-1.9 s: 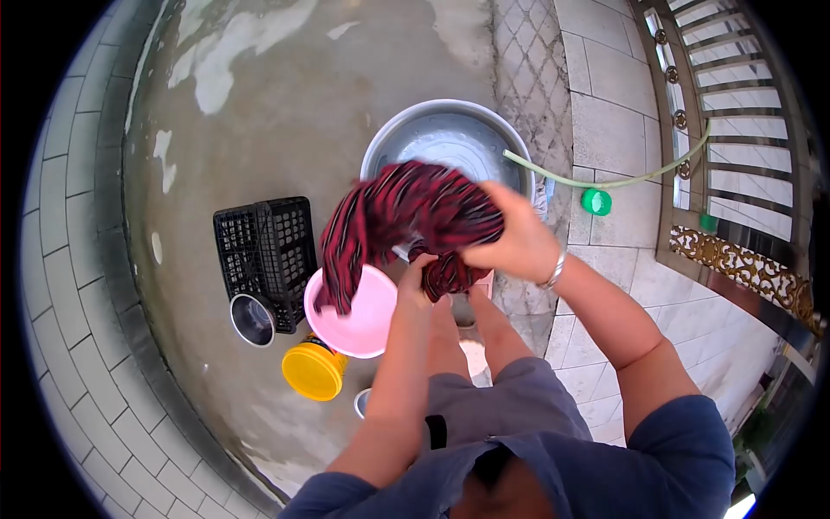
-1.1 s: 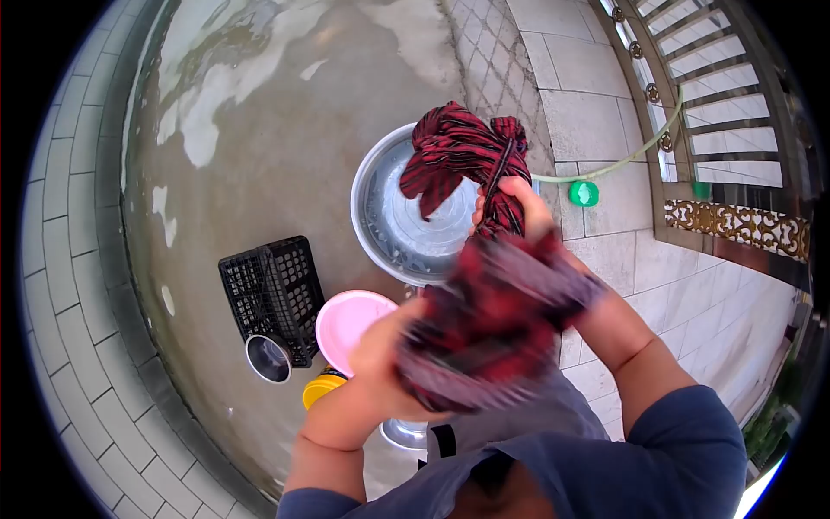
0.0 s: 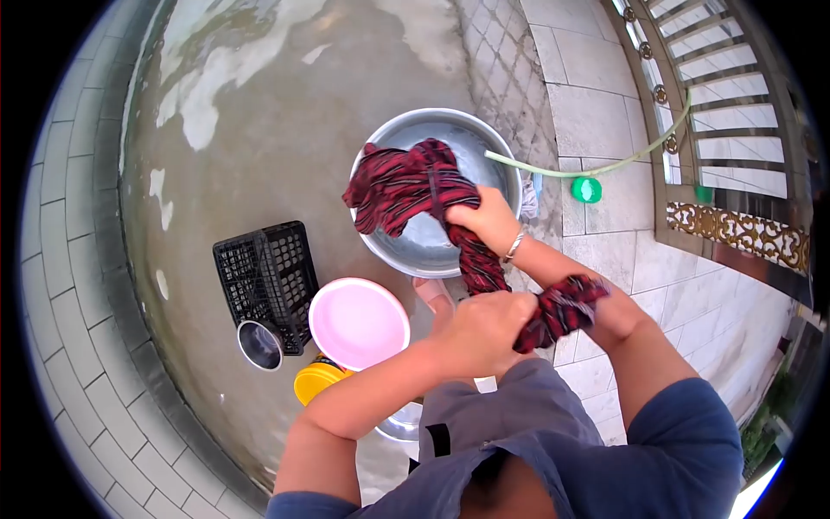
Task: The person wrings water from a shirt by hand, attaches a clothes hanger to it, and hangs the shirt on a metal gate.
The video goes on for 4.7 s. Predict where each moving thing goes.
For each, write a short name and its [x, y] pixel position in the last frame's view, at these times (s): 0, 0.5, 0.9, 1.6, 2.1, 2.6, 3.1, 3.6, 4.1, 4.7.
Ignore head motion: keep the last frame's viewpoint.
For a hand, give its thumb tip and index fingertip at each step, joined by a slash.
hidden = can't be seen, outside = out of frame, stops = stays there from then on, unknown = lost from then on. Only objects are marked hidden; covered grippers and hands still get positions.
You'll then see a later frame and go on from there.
red and black striped shirt: [467, 244] [467, 287] [457, 306] [486, 316] [483, 345] [464, 381] [447, 361] [468, 382] [478, 348] [472, 345]
left hand: [524, 341]/[523, 301] [372, 238]/[372, 275] [431, 225]/[465, 221] [476, 320]/[503, 311] [480, 291]/[487, 266] [490, 344]/[494, 321] [451, 329]/[467, 298] [487, 362]/[517, 314] [470, 305]/[481, 275] [472, 279]/[477, 254]
right hand: [450, 211]/[451, 207] [490, 198]/[476, 202] [461, 231]/[482, 223] [517, 219]/[498, 220] [472, 247]/[481, 242] [490, 196]/[488, 208] [500, 247]/[474, 245] [465, 277]/[450, 270] [490, 217]/[471, 212] [479, 218]/[453, 204]

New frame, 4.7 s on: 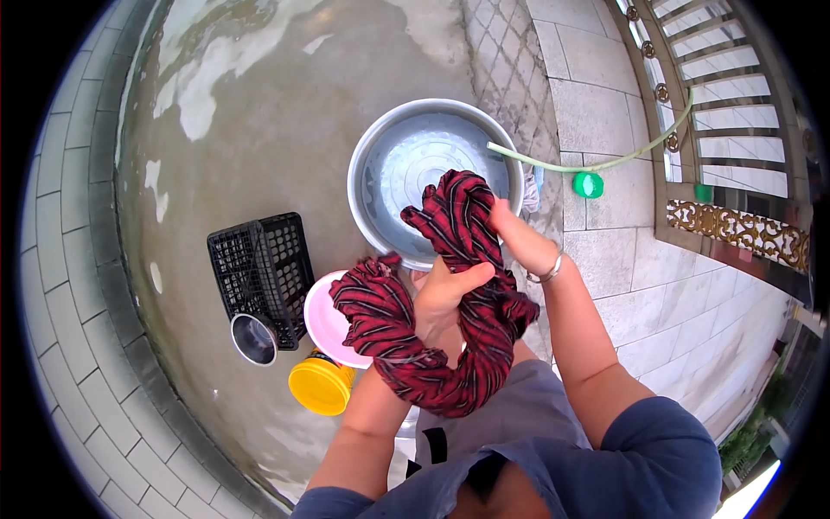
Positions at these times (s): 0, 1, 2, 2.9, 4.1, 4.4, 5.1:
red and black striped shirt: [482, 335] [458, 358] [426, 327] [456, 473] [421, 375] [412, 400] [365, 434]
left hand: [484, 264]/[488, 239] [490, 264]/[492, 254] [495, 272]/[492, 258] [529, 353]/[525, 392] [487, 238]/[465, 210] [485, 253]/[466, 225] [512, 352]/[492, 307]
right hand: [492, 199]/[462, 187] [491, 204]/[462, 160] [444, 201]/[448, 212] [559, 233]/[528, 283] [495, 238]/[453, 251] [489, 265]/[463, 270] [474, 283]/[428, 269]

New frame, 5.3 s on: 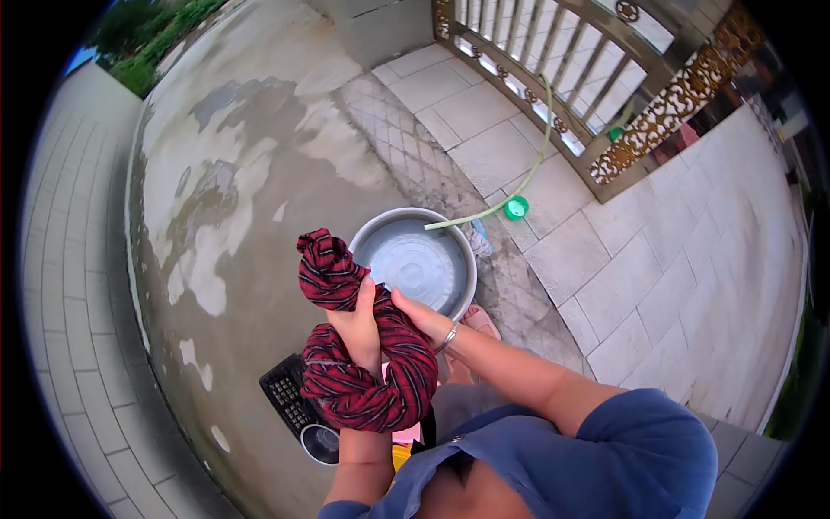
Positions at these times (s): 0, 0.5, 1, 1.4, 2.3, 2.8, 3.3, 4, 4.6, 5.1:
red and black striped shirt: [370, 393] [356, 394] [370, 390] [410, 334] [731, 227] [760, 201] [774, 190] [788, 169] [784, 136] [762, 97]
left hand: [367, 281]/[356, 271] [385, 298]/[369, 282] [380, 290]/[345, 280] [468, 285]/[436, 268] [721, 231]/[722, 223] [755, 191]/[759, 183] [785, 176]/[786, 172] [766, 135]/[765, 138] [767, 125]/[766, 139] [749, 94]/[746, 88]
right hand: [395, 285]/[366, 304] [381, 291]/[359, 295] [382, 298]/[373, 304] [458, 290]/[470, 276] [745, 260]/[753, 249] [771, 245]/[777, 240] [784, 221]/[779, 221] unknown

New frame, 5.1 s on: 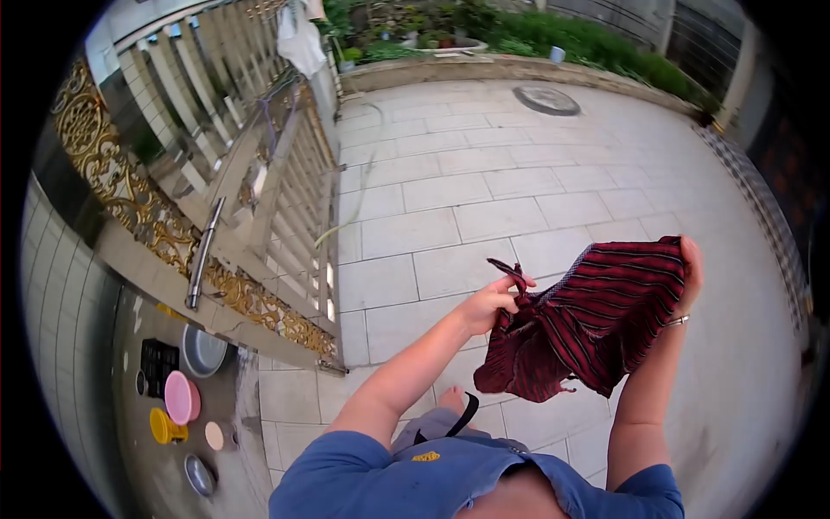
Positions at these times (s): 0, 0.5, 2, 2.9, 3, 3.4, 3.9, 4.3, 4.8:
red and black striped shirt: [584, 318] [537, 196] [348, 82] [359, 82] [363, 85] [399, 89] [478, 127] [522, 157] [527, 153]
purple wire clothes hanger: [275, 110] [275, 110] [275, 110] [260, 105] [265, 106] [328, 88] [362, 104] [406, 92] [549, 168]
left hand: [514, 307]/[533, 289] [494, 239]/[491, 236] [322, 83]/[318, 80] [327, 83]/[322, 80] [333, 85]/[327, 82] [366, 86]/[362, 81] [456, 125]/[454, 122] [510, 165]/[508, 163] [541, 164]/[541, 162]
right hand: [686, 237]/[671, 243] [571, 111]/[571, 126] [307, 87]/[307, 92] [260, 73]/[262, 82] [273, 73]/[274, 83] [306, 81]/[312, 84] [374, 86]/[387, 90] [410, 75]/[430, 84] [498, 133]/[495, 146]

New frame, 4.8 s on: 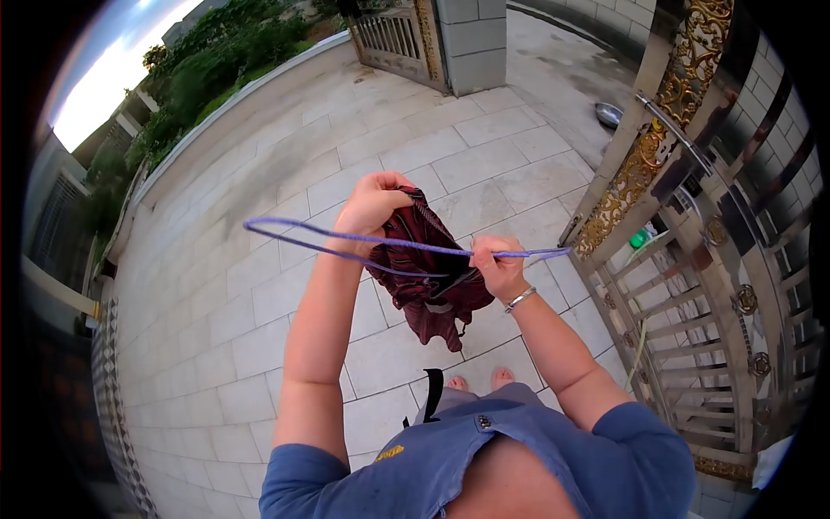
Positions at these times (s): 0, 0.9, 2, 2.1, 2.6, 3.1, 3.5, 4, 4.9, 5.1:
red and black striped shirt: [428, 272] [458, 285] [485, 288] [495, 290] [506, 294] [519, 274] [498, 259] [423, 252] [416, 292] [468, 277]
purple wire clothes hanger: [396, 249] [488, 250] [531, 239] [538, 237] [535, 268] [550, 263] [555, 232] [488, 182] [409, 238] [470, 207]
left hand: [413, 200]/[413, 194] [395, 234]/[404, 229] [386, 212]/[390, 201] [398, 213]/[401, 203] [444, 208]/[442, 206] [506, 273]/[501, 250] [510, 208]/[499, 201] [422, 149]/[419, 135] [366, 231]/[362, 213] [418, 199]/[412, 192]
right hand: [480, 243]/[481, 256] [540, 241]/[559, 249] [585, 234]/[600, 259] [588, 241]/[599, 266] [563, 271]/[571, 280] [546, 238]/[542, 233] [541, 212]/[534, 208] [545, 260]/[546, 265] [542, 241]/[534, 234] [524, 273]/[527, 259]

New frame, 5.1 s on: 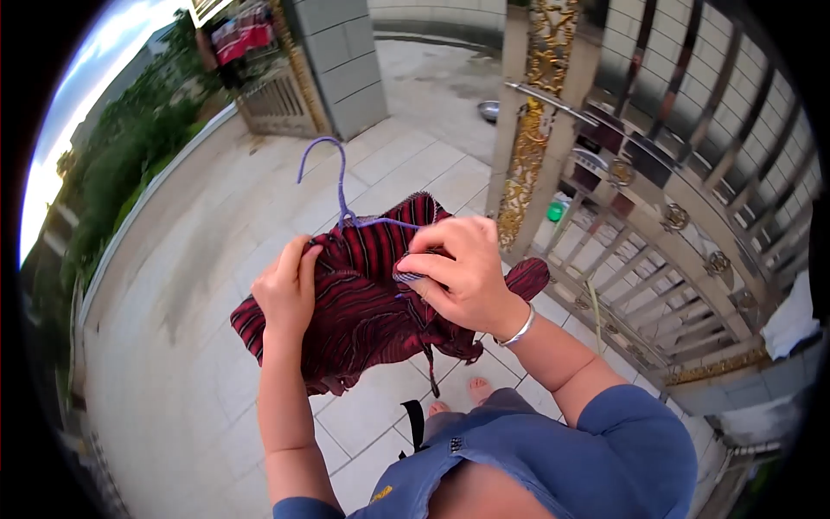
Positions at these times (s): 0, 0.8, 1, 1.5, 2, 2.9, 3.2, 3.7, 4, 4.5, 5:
red and black striped shirt: [376, 298] [645, 214] [668, 216] [717, 171] [725, 165] [734, 133] [719, 106] [706, 76] [704, 70] [703, 83] [697, 90]
purple wire clothes hanger: [357, 236] [662, 156] [681, 167] [751, 124] [743, 114] [764, 72] hidden hidden hidden hidden [734, 24]
left hand: [313, 245]/[307, 242] [635, 140]/[620, 138] [656, 153]/[644, 154] [698, 94]/[693, 82] [718, 11]/[735, 44] [697, 37]/[694, 36] outside outside outside outside [702, 40]/[705, 36]
right hand: [422, 276]/[418, 263] [696, 186]/[698, 180] [709, 200]/[712, 193] [781, 159]/[783, 157] [776, 145]/[778, 143] unknown

